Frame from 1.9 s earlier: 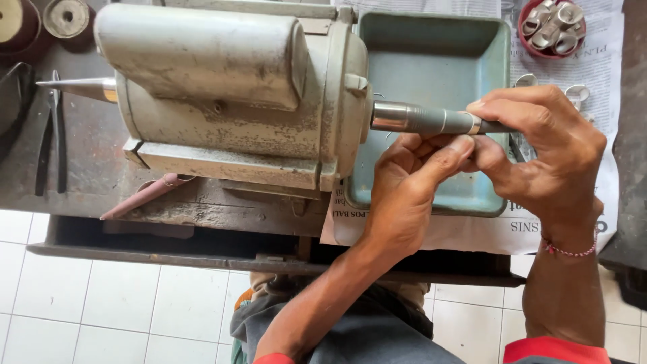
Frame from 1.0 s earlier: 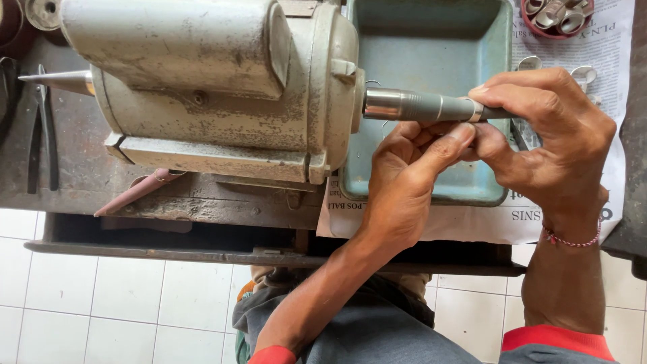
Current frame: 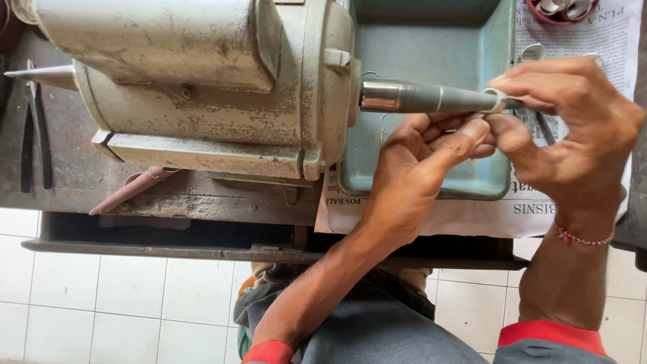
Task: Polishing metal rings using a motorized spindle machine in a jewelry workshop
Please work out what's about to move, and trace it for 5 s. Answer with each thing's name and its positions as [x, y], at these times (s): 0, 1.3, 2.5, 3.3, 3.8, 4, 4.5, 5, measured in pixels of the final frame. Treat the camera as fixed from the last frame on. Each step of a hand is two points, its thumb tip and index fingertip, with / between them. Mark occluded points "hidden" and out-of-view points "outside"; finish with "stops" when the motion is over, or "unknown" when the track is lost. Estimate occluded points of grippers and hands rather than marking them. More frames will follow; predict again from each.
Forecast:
silver ring: [496, 101] [534, 148] [519, 145] [510, 136] [509, 138] [511, 140] [517, 142] [531, 146]
left hand: [479, 129]/[483, 109] [502, 163]/[517, 143] [505, 165]/[496, 146] [495, 151]/[486, 132] [491, 151]/[485, 133] [498, 158]/[490, 138] [496, 156]/[495, 141] [508, 160]/[507, 141]
right hand: [498, 103]/[508, 83] [545, 156]/[555, 143] [518, 150]/[547, 141] [540, 138]/[538, 131] [549, 141]/[537, 129] [535, 147]/[534, 129] [539, 152]/[543, 133] [551, 154]/[541, 138]

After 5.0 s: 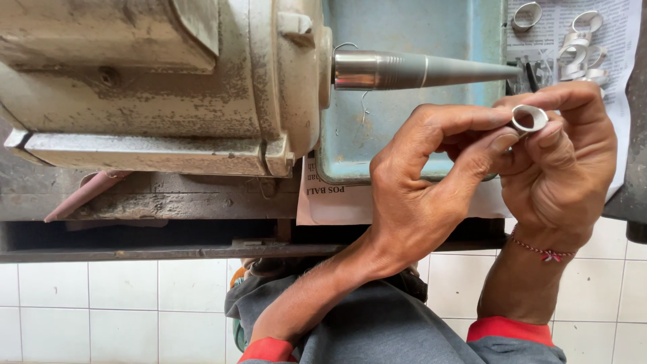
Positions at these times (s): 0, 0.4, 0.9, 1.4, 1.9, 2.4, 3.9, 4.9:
silver ring: [529, 119] [528, 118] [521, 101] [509, 78] [481, 72] stops
left hand: [503, 138]/[503, 116] [497, 137]/[496, 117] [483, 127]/[486, 113] [466, 115]/[469, 92] [464, 104]/[474, 82] [462, 103]/[469, 81] [460, 100]/[465, 76] [462, 99]/[466, 72]
right hand: [550, 127]/[538, 109] [538, 131]/[540, 103] [501, 115]/[543, 87] [500, 90]/[537, 61] [481, 79]/[503, 52] [476, 76]/[496, 53] stops

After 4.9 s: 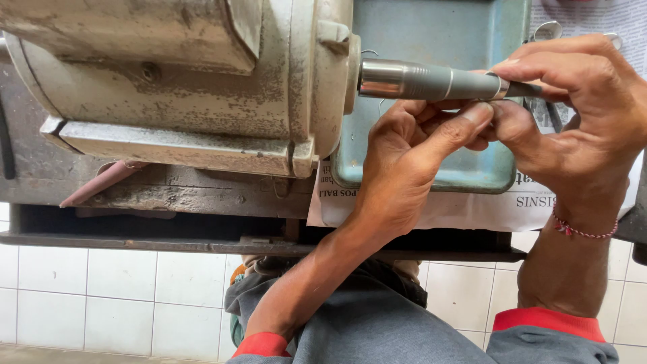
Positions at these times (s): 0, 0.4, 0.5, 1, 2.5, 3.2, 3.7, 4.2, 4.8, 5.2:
silver ring: [499, 86] [498, 87] [499, 86] [498, 87] [495, 87] [497, 87] [489, 87] [479, 85] [488, 87] [477, 84]
left hand: [483, 112]/[488, 86] [482, 113]/[487, 94] [481, 113]/[486, 95] [479, 113]/[485, 93] [478, 113]/[487, 100] [477, 114]/[483, 99] [469, 114]/[478, 100] [459, 113]/[470, 97] [468, 117]/[475, 99] [460, 116]/[468, 104]
right hand: [492, 93]/[514, 70] [489, 94]/[514, 73] [489, 92]/[514, 74] [491, 92]/[513, 73] [490, 90]/[509, 71] [488, 89]/[510, 69] [479, 92]/[504, 70] [468, 88]/[491, 68] [484, 92]/[511, 86] [469, 92]/[514, 62]

